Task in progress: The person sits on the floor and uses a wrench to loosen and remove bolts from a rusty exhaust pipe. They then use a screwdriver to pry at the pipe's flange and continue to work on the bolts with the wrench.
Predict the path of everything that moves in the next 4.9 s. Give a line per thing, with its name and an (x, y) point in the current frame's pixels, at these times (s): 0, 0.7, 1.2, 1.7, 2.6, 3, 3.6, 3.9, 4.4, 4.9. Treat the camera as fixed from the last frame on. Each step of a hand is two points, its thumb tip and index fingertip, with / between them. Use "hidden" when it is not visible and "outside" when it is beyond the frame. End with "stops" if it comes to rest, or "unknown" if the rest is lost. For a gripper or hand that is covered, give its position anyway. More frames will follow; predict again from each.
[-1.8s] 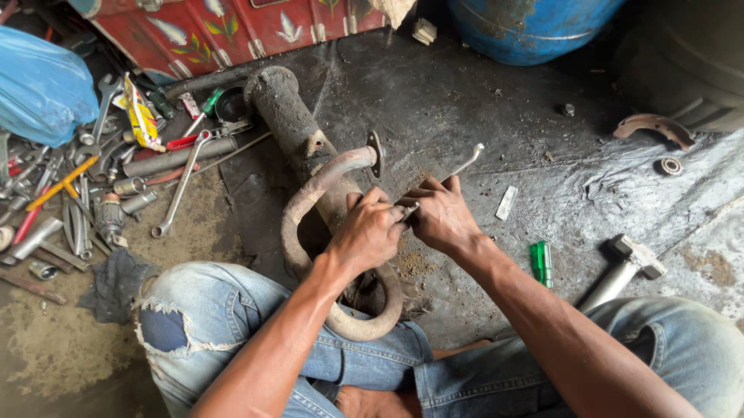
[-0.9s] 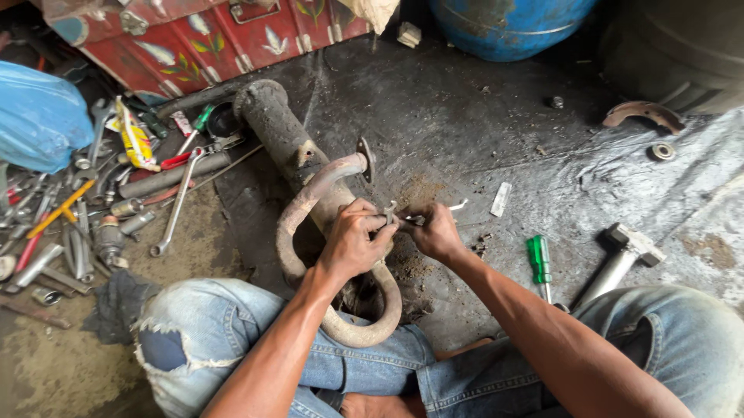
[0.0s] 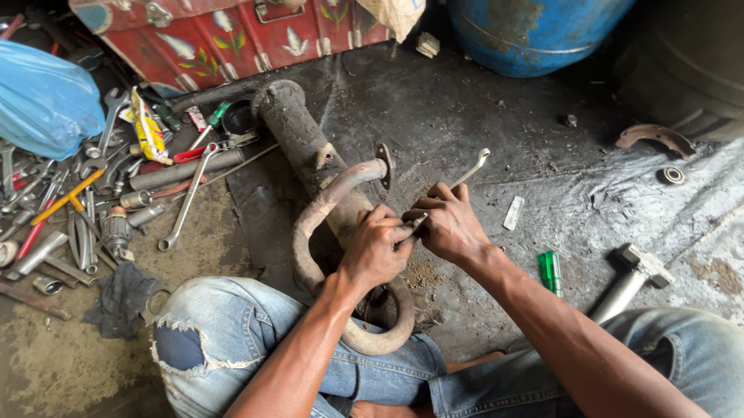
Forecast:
long ring wrench: (449, 188) (451, 213) (452, 184) (451, 190) (458, 197) (446, 229) (454, 191) (439, 222) (445, 189) (447, 214)
right hand: (421, 228)/(405, 218) (421, 216)/(418, 217) (413, 223)/(407, 214) (415, 215)/(404, 209) (423, 225)/(413, 219) (416, 233)/(410, 230) (420, 220)/(417, 220) (415, 229)/(408, 228) (423, 221)/(427, 226) (418, 224)/(415, 228)

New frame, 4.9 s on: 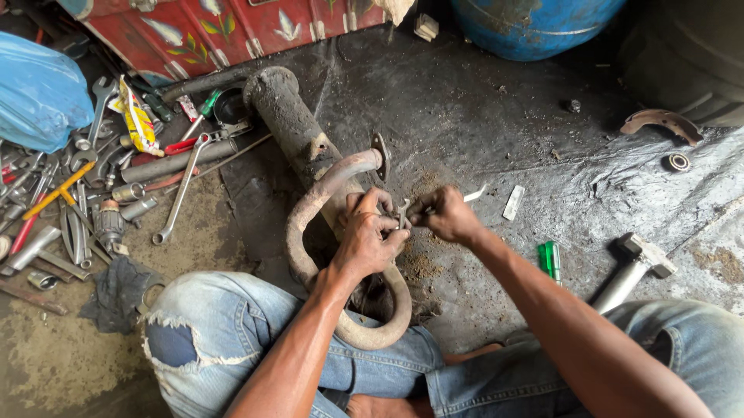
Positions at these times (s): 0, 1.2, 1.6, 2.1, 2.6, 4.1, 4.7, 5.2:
long ring wrench: (444, 206) (437, 216) (443, 177) (443, 178) (441, 215) (479, 246) stops
small open-end wrench: (402, 216) (402, 219) (402, 218) (401, 214) (404, 213) (423, 201) (416, 217) (440, 197)
left hand: (405, 237)/(402, 233) (407, 239)/(402, 235) (405, 240)/(402, 234) (405, 238)/(403, 225) (407, 237)/(404, 229) (405, 243)/(393, 204) (407, 242)/(390, 208) (389, 246)/(404, 208)
right hand: (414, 217)/(411, 220) (410, 223)/(405, 222) (417, 205)/(418, 211) (419, 210)/(412, 210) (411, 220)/(406, 220) (418, 207)/(425, 202) (423, 217)/(420, 207) (448, 191)/(442, 190)

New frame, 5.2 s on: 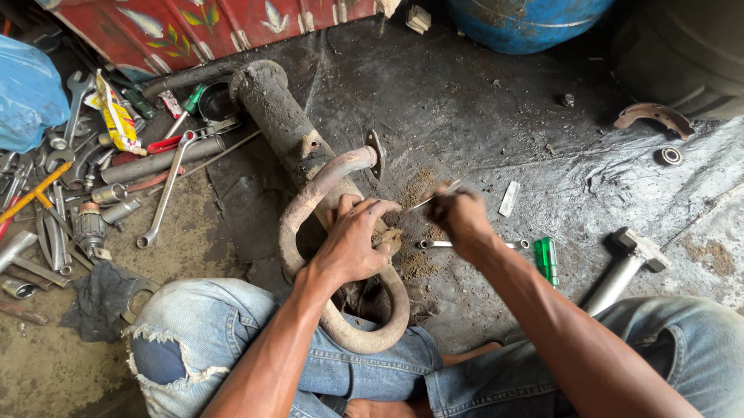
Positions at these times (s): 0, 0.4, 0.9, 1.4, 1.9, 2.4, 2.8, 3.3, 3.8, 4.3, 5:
small open-end wrench: (434, 196) (431, 233) (459, 230) (469, 225) stops
green-handled screwdriver: (548, 267) (548, 267) (548, 267) (547, 289) (520, 283) (471, 273) (393, 257) (449, 223) (477, 206) (455, 224) (456, 229)
left hand: (382, 250)/(396, 209) (381, 242)/(393, 217) (371, 216)/(345, 160) (341, 189)/(316, 177) (342, 184)/(313, 176) (344, 182)/(315, 174) (345, 182)/(318, 174) (342, 186)/(318, 174) (342, 181)/(315, 172) (347, 181)/(320, 168) (339, 182)/(314, 172)
right hand: (442, 190)/(435, 189) (430, 229)/(442, 229) (453, 232)/(459, 217) (541, 243)/(550, 248) (361, 250)/(347, 244) (341, 285)/(358, 291) (353, 248)/(367, 260) (375, 241)/(372, 249) (521, 165)/(516, 184) (505, 204)/(486, 206) (509, 211)/(489, 215)

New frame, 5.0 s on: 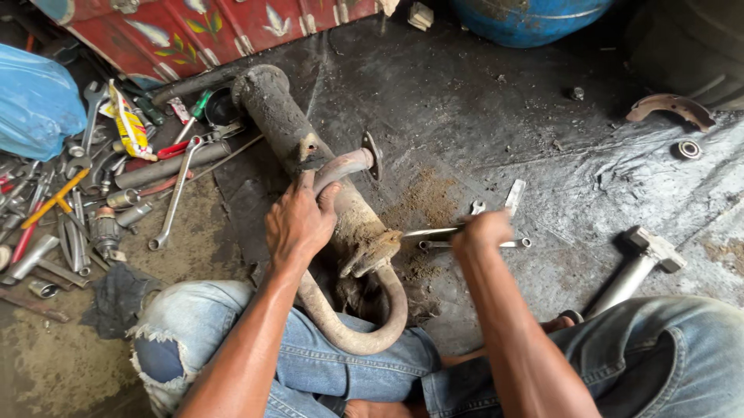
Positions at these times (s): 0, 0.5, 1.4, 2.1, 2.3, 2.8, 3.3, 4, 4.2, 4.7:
green-handled screwdriver: (453, 230) (449, 244) (413, 284) (397, 290) (397, 283) (379, 301) (392, 316) (364, 330) (387, 322) (449, 299)
left hand: (334, 185)/(312, 177) (334, 185)/(313, 181) (334, 186)/(311, 176) (336, 187)/(313, 177) (337, 187)/(312, 176) (337, 189)/(315, 180) (338, 191)/(315, 177) (332, 192)/(311, 187) (335, 191)/(313, 185) (395, 236)/(387, 208)
right hand: (512, 210)/(492, 215) (484, 227)/(475, 237) (424, 269)/(429, 262) (427, 282)/(435, 283) (429, 273)/(437, 271) (421, 277)/(421, 277) (421, 276)/(412, 290) (402, 277)/(399, 293) (439, 260)/(450, 260) (483, 229)/(467, 217)

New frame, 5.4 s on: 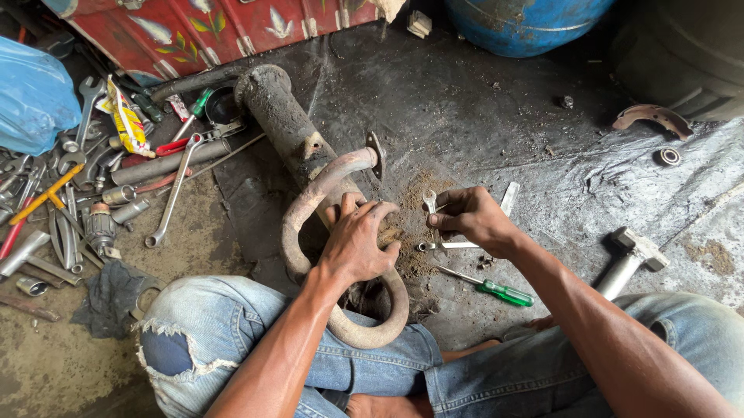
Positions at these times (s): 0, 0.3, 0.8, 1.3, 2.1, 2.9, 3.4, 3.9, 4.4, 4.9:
long ring wrench: (467, 245) (467, 245) (467, 245) (467, 245) (467, 245) (467, 245) (491, 192) (427, 166) (407, 172) (426, 171)
small open-end wrench: (435, 207) (431, 207) (413, 228) (409, 228) (419, 226) (415, 226) (414, 228) (410, 227) (395, 227) (401, 227)
left hand: (396, 249)/(395, 211) (394, 248)/(394, 210) (396, 253)/(396, 219) (396, 250)/(398, 228) (403, 244)/(399, 222) (399, 240)/(387, 207) (402, 240)/(371, 190) (403, 241)/(372, 191) (398, 235)/(381, 225) (399, 239)/(378, 231)
right hand: (431, 221)/(433, 221) (432, 223)/(427, 218) (420, 233)/(413, 225) (426, 232)/(405, 226) (425, 227)/(415, 224) (469, 242)/(472, 226) (467, 194)/(454, 189) (418, 201)/(418, 200) (411, 204)/(417, 203) (414, 196)/(417, 208)

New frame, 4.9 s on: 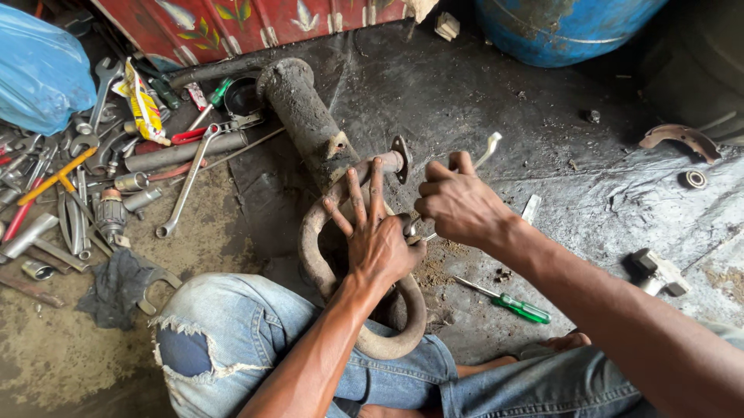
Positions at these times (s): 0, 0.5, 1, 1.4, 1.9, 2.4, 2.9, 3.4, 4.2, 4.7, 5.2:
rusty exhaust pipe with muffler: (346, 195) (346, 196) (347, 197) (347, 196) (345, 198) (346, 200) (354, 201) (355, 204) (349, 206) (398, 194) (489, 183)
long ring wrench: (453, 182) (456, 214) (469, 202) (440, 185) (448, 227) (480, 226) (489, 239) (488, 247) stops
small open-end wrench: (423, 238) (428, 238) (432, 238) (429, 239) (425, 240) (427, 241) (412, 237) (424, 212) hidden hidden hidden
left hand: (416, 249)/(396, 239) (415, 250)/(405, 236) (418, 250)/(407, 225) (415, 247)/(401, 235) (414, 251)/(401, 241) (416, 251)/(406, 234) (412, 241)/(407, 234) (428, 231)/(429, 200) (401, 183)/(366, 157) (463, 154)/(423, 175) (587, 222)/(560, 202)
right hand: (435, 206)/(437, 218) (438, 221)/(428, 223) (444, 208)/(437, 208) (424, 219)/(434, 217) (435, 228)/(430, 229) (449, 231)/(433, 213) (456, 230)/(444, 223) (436, 213)/(438, 207) (449, 218)/(448, 211) (423, 275)/(447, 243) (409, 265)/(432, 240)

